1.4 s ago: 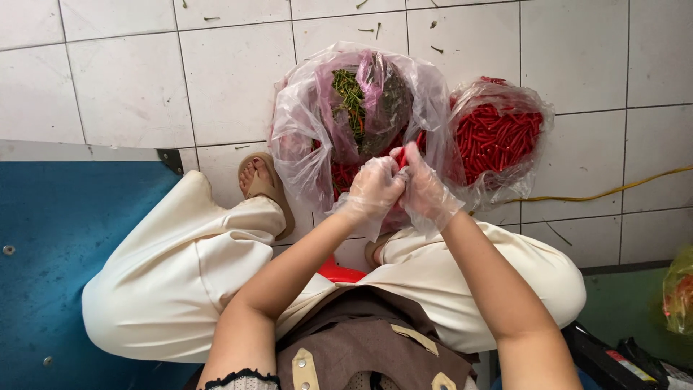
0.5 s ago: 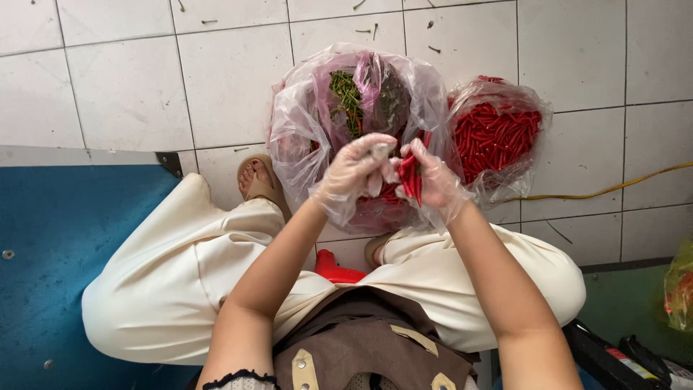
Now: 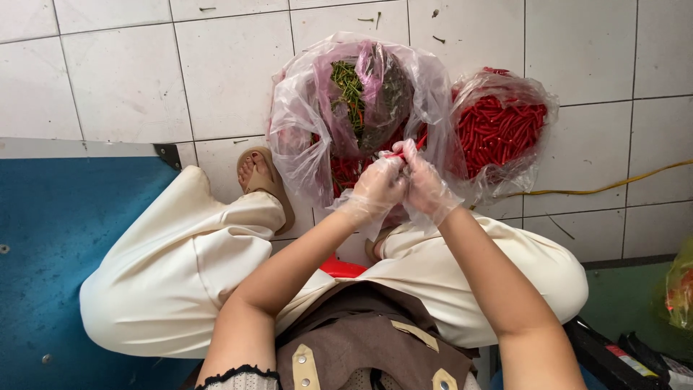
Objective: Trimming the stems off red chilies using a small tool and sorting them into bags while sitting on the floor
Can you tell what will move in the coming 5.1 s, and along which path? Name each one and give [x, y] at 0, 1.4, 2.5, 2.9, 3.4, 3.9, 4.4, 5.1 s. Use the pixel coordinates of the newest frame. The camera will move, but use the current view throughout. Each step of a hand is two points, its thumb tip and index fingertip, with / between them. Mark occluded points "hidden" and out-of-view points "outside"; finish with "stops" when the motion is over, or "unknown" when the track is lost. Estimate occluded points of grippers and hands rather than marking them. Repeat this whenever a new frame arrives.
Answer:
bunch of red chilies: [405, 153] [397, 176] [418, 160] [414, 159] [488, 133] hidden hidden hidden
left hand: [405, 177]/[403, 173] [403, 178]/[401, 175] [398, 173]/[399, 172] [395, 172]/[392, 179] [337, 108]/[340, 90] [329, 81]/[333, 81] [358, 208]/[354, 207] [393, 167]/[373, 85]
right hand: [407, 139]/[393, 147] [385, 193]/[387, 190] [401, 150]/[404, 156] [394, 156]/[405, 164] [477, 113]/[486, 120] [465, 109]/[468, 104] [372, 192]/[376, 188] [370, 162]/[376, 124]

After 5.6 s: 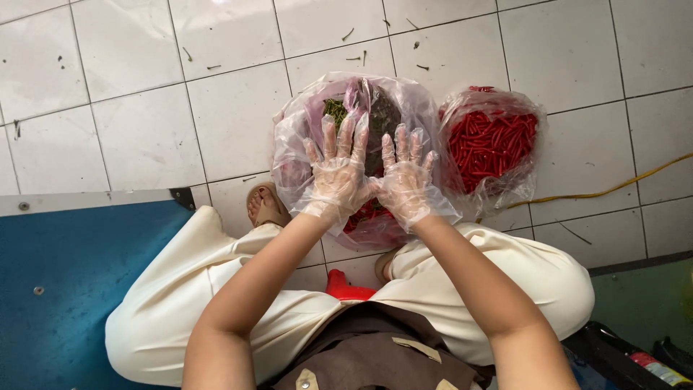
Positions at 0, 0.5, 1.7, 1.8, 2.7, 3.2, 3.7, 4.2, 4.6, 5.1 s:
left hand: [385, 192]/[364, 126] [388, 195]/[371, 133] [387, 188]/[369, 134] [383, 187]/[369, 133] [377, 187]/[371, 135] [384, 188]/[369, 135] [381, 183]/[373, 133] [387, 182]/[377, 132] [393, 182]/[376, 133] [377, 183]/[369, 178]
right hand: [368, 181]/[386, 136] [370, 183]/[383, 137] [373, 182]/[386, 136] [373, 181]/[386, 137] [373, 181]/[386, 136] [370, 174]/[385, 134] [373, 178]/[384, 136] [378, 178]/[392, 134] [381, 173]/[397, 127] [385, 173]/[390, 166]

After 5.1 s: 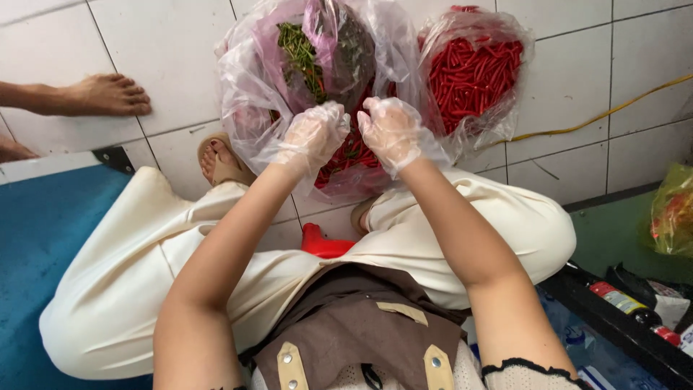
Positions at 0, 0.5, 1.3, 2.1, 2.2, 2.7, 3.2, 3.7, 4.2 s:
bunch of red chilies: hidden hidden [377, 125] [389, 94] [382, 100] [369, 101] [394, 103] [347, 126] [376, 109]
left hand: [349, 128]/[339, 122] [343, 160]/[337, 155] [373, 138]/[363, 115] [336, 117]/[336, 104] [359, 125]/[364, 121] [369, 132]/[359, 159] [349, 125]/[345, 143] [345, 119]/[332, 137] [360, 138]/[355, 148]
right hand: [358, 116]/[363, 107] [379, 148]/[380, 150] [374, 131]/[375, 144] [397, 105]/[394, 114] [386, 108]/[384, 126] [367, 103]/[362, 119] [400, 102]/[379, 120] [344, 138]/[346, 140] [364, 113]/[363, 112]

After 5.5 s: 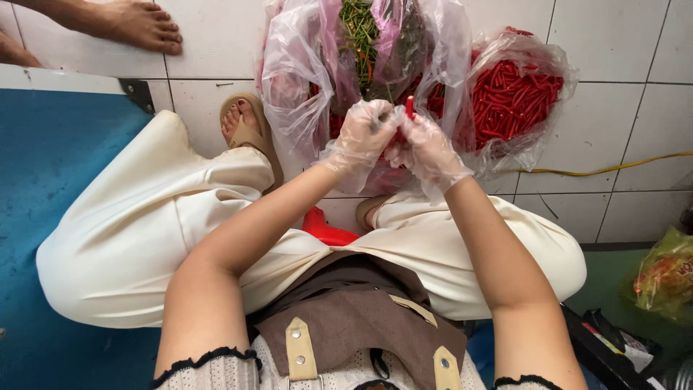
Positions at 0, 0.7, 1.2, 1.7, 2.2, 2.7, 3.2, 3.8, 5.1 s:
bunch of red chilies: [409, 110] [393, 137] [512, 98] hidden hidden hidden hidden hidden hidden
bunch of red chilies: hidden hidden hidden hidden [391, 128] [434, 112] [417, 106] [407, 113] [422, 124]
left hand: [403, 115]/[401, 125] [389, 122]/[385, 132] [366, 32]/[359, 59] [347, 38]/[351, 32] [364, 62]/[369, 53] [418, 113]/[413, 111] [405, 109]/[401, 111] [396, 128]/[392, 127] [408, 131]/[397, 140]
right hand: [401, 115]/[394, 124] [393, 140]/[396, 139] [510, 108]/[517, 98] [402, 120]/[406, 123] [386, 142]/[392, 146] [425, 144]/[420, 138] [407, 131]/[405, 124] [407, 131]/[399, 126] [417, 138]/[416, 130]

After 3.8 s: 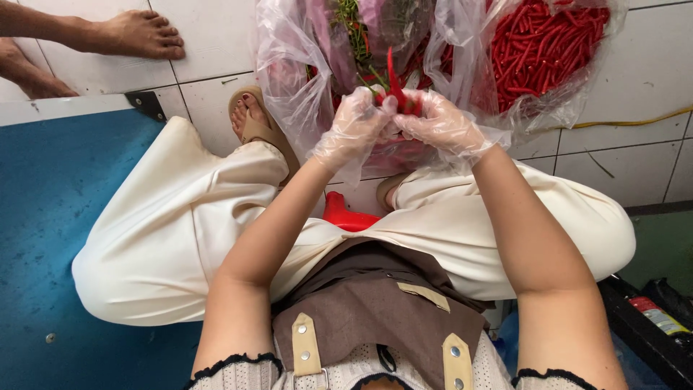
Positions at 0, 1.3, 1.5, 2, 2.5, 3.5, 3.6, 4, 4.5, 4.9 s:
bunch of red chilies: [398, 93] [417, 103] [419, 109] [421, 95] [419, 97] [421, 82] [416, 86] [398, 101] [418, 83] [400, 96]
left hand: [388, 112]/[383, 112] [389, 119]/[379, 130] [390, 120]/[388, 131] [367, 105]/[376, 101] [399, 130]/[388, 146] [382, 94]/[391, 89] [393, 98]/[397, 105] [399, 111]/[395, 117] [379, 99]/[373, 99] [404, 101]/[401, 99]
right hand: [400, 113]/[393, 108] [412, 120]/[411, 110] [412, 128]/[411, 118] [417, 106]/[419, 103] [409, 114]/[412, 109] [411, 96]/[416, 92] [412, 97]/[411, 93] [403, 117]/[400, 108] [405, 93]/[402, 100] [400, 114]/[397, 106]

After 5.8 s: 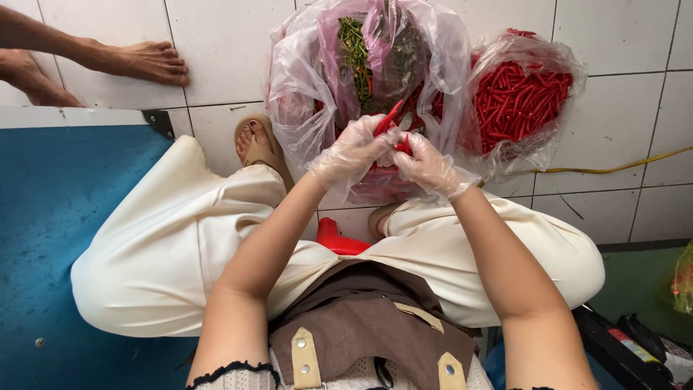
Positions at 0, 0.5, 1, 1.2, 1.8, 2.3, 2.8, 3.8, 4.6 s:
bunch of red chilies: [395, 131] [403, 129] [424, 116] [430, 117] [421, 132] [423, 138] [509, 115] hidden hidden
left hand: [400, 136]/[396, 146] [402, 149]/[394, 166] [398, 138]/[394, 155] [399, 132]/[389, 149] [395, 150]/[389, 169] [410, 169]/[401, 165] [355, 140]/[350, 78] [370, 141]/[360, 148] [411, 134]/[411, 126]
right hand: [388, 154]/[389, 150] [403, 124]/[390, 123] [421, 111]/[413, 118] [434, 108]/[428, 114] [425, 115]/[411, 123] [426, 113]/[417, 126] [506, 106]/[500, 101] [361, 172]/[371, 166] [415, 141]/[407, 141]

